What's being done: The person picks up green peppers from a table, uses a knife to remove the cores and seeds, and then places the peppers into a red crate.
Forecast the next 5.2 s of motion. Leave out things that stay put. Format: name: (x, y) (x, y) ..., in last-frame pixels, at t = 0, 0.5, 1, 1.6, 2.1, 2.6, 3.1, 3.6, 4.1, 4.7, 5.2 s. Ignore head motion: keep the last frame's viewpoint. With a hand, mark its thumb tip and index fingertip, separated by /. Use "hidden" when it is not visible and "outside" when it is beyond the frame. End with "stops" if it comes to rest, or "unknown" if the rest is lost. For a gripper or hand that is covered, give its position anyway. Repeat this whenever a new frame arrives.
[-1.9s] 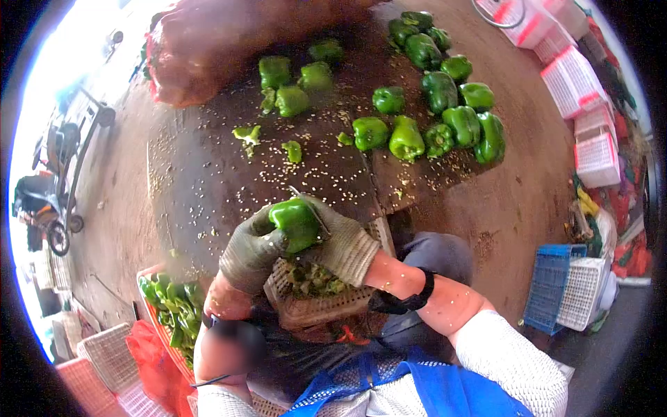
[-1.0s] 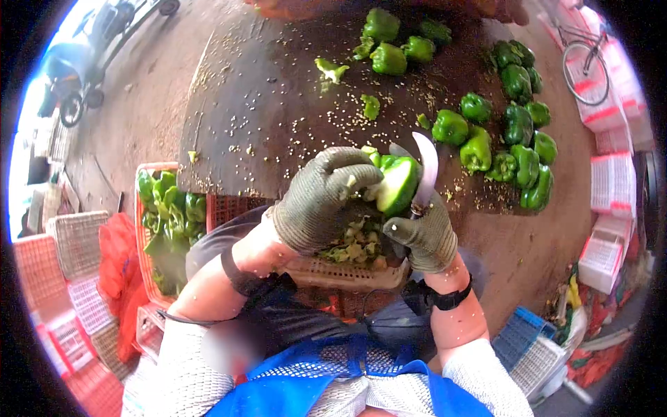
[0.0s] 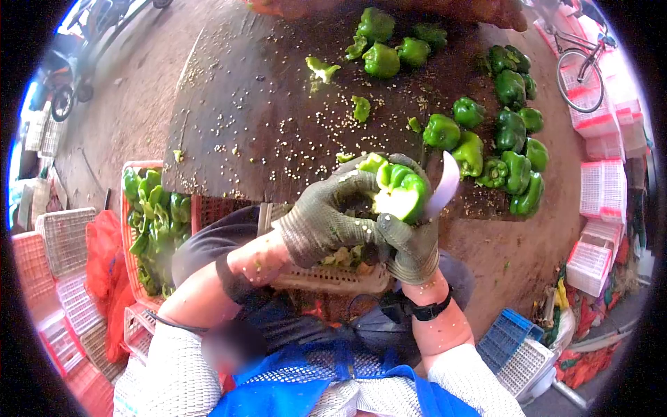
curved knife: (444, 188) (472, 218) (432, 193) (428, 183) (418, 186) (425, 181) (423, 185) (417, 177) (381, 296) (311, 266) (415, 240)
green bell pepper: (397, 189) (419, 207) (385, 202) (385, 197) (387, 208) (394, 200) (371, 200) (308, 263) (221, 345) hidden hidden
left hand: (384, 238)/(389, 191) (407, 225)/(422, 178) (364, 197)/(389, 138) (375, 224)/(396, 188) (368, 224)/(396, 194) (390, 212)/(397, 187) (361, 185)/(374, 182) (365, 223)/(387, 193) (238, 344)/(208, 353) (147, 211)/(132, 206) (143, 154)/(133, 133)
right hand: (377, 218)/(403, 159) (394, 242)/(413, 164) (385, 218)/(382, 170) (388, 198)/(377, 180) (389, 191)/(368, 195) (392, 183)/(378, 195) (396, 189)/(378, 184) (379, 205)/(380, 179) (361, 319)/(336, 273) (290, 270)/(272, 259) (374, 258)/(355, 252)

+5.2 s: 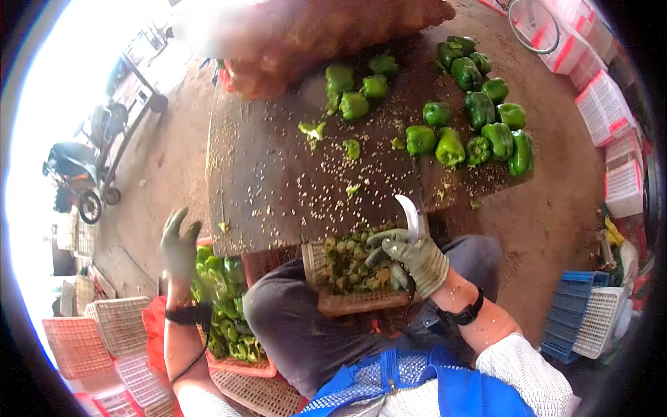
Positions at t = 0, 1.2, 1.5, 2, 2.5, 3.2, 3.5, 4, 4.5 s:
curved knife: (412, 219) (415, 211) (400, 230) (345, 224) (317, 214) (393, 198) (381, 180) (369, 169) (369, 181)
green bell pepper: (339, 78) (334, 145) (349, 197) (311, 213) (292, 187) (328, 198) (360, 193) (362, 177) (358, 184)
left hand: (196, 224)/(183, 211) (304, 132)/(317, 124) (370, 225)/(337, 180) (343, 233)/(300, 194) (257, 176)/(279, 177) (303, 166)/(335, 178) (345, 181)/(360, 177) (333, 165)/(349, 165) (321, 167)/(352, 166)
right hand: (385, 242)/(372, 245) (400, 233)/(390, 224) (378, 257)/(373, 235) (328, 249)/(330, 248) (320, 227)/(320, 222) (364, 226)/(375, 185) (354, 218)/(369, 163) (359, 190)/(360, 166) (357, 194)/(362, 166)

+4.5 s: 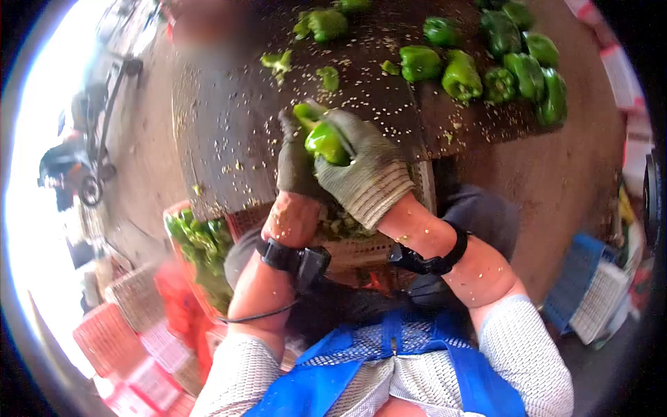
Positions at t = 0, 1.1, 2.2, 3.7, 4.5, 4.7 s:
curved knife: (339, 133) (333, 144) (371, 126) (360, 150) (358, 167) (358, 170)
green bell pepper: (323, 138) (324, 171) (357, 160) (356, 178) (352, 192) (359, 195)
left hand: (276, 115)/(319, 108) (143, 277)/(157, 274) (142, 269)/(147, 264) (360, 218)/(357, 184) (355, 234)/(361, 206) (365, 219)/(374, 208)
right hand: (321, 153)/(326, 113) (329, 183)/(343, 157) (372, 167)/(371, 162) (343, 197)/(349, 155) (343, 211)/(337, 178) (347, 208)/(334, 181)

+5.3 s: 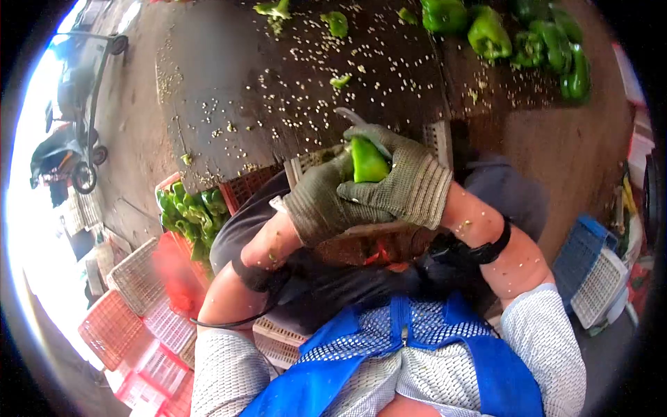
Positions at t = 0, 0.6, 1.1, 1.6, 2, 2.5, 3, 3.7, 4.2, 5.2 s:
curved knife: (360, 124) (385, 102) (423, 69) (404, 103) (284, 303) (223, 269) (238, 222) (558, 122) (509, 115) (319, 256)
green bell pepper: (368, 161) (371, 140) (400, 154) (365, 171) (254, 302) (183, 275) hidden hidden hidden hidden
green bell pepper: outside outside outside outside outside outside outside outside outside (249, 236)
left hand: (368, 161)/(384, 153) (401, 183)/(390, 133) (349, 267)/(360, 202) (314, 193)/(323, 185) (251, 328)/(221, 278) (181, 269)/(174, 267) (194, 231)/(184, 220) outside outside (303, 303)/(225, 172)
right hand: (347, 200)/(347, 130) (363, 191)/(366, 107) (388, 158)/(369, 95) (365, 177)/(348, 105) (272, 318)/(249, 246) (237, 296)/(222, 252) (226, 264)/(220, 194) (531, 146)/(515, 117) (498, 132)/(480, 111) (272, 285)/(260, 233)

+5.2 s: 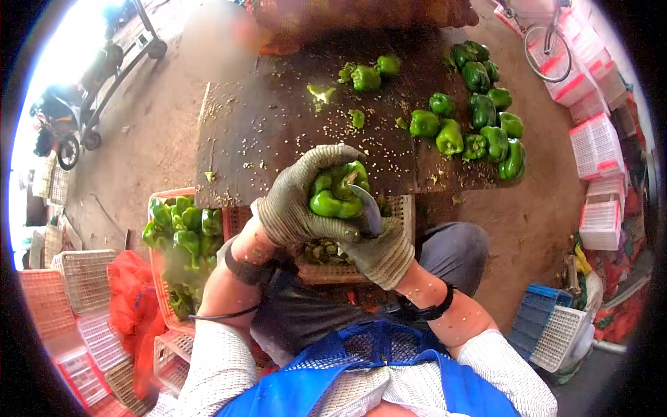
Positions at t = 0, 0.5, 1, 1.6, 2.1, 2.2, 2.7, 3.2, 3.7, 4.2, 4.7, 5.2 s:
curved knife: (369, 210) (346, 213) (345, 186) (379, 160) (372, 174) (372, 177) (368, 166) (385, 170) (359, 181) (377, 179) (393, 170) (388, 199)
green bell pepper: (338, 190) (267, 164) (331, 185) (345, 179) (352, 164) (351, 166) (379, 197) (342, 162) (360, 144) (338, 132) (369, 176) (372, 211)
left hand: (356, 238)/(349, 151) (215, 145)/(274, 130) (330, 166)/(332, 156) (339, 155)/(347, 155) (363, 161)/(342, 139) (365, 164)/(343, 140) (391, 174)/(387, 177) (357, 164)/(336, 134) (377, 146)/(351, 118) (317, 108)/(341, 113) (385, 199)/(373, 167) (369, 226)/(384, 201)
right hand: (330, 233)/(335, 197) (330, 230)/(333, 234) (357, 199)/(355, 179) (377, 180)/(372, 171) (369, 190)/(363, 178) (371, 187)/(366, 179) (381, 179)/(384, 175) (371, 190)/(363, 178) (346, 189)/(336, 183) (366, 197)/(362, 183) (368, 202)/(386, 157) (371, 228)/(375, 191)

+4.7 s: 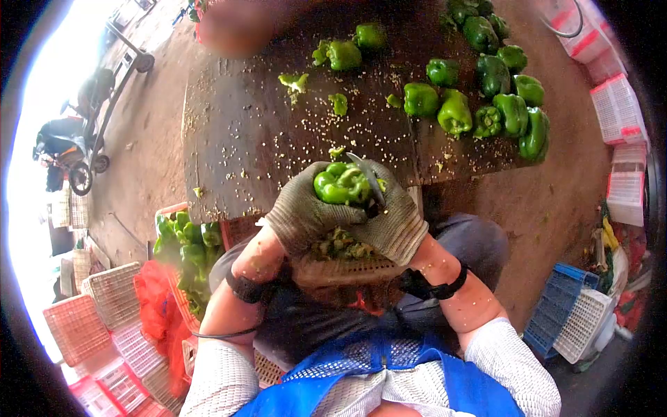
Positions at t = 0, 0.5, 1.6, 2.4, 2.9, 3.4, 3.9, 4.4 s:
curved knife: (369, 177) (368, 211) hidden (329, 258) (345, 193) (357, 144) (388, 142) (370, 154)
green bell pepper: (343, 185) (348, 228) (353, 230) (306, 264) (328, 195) (321, 168) (343, 194) (355, 190)
left hand: (362, 215)/(348, 171) (337, 255)/(358, 218) (198, 279)/(179, 277) (263, 247)/(295, 253) (321, 215)/(336, 177) (329, 196)/(351, 165) (332, 196)/(349, 192) (364, 217)/(367, 192)
right hand: (340, 220)/(358, 161) (349, 248)/(351, 203) (362, 252)/(358, 222) (302, 282)/(295, 232) (323, 220)/(330, 157) (338, 205)/(342, 131) (372, 196)/(355, 131) (349, 212)/(339, 172)

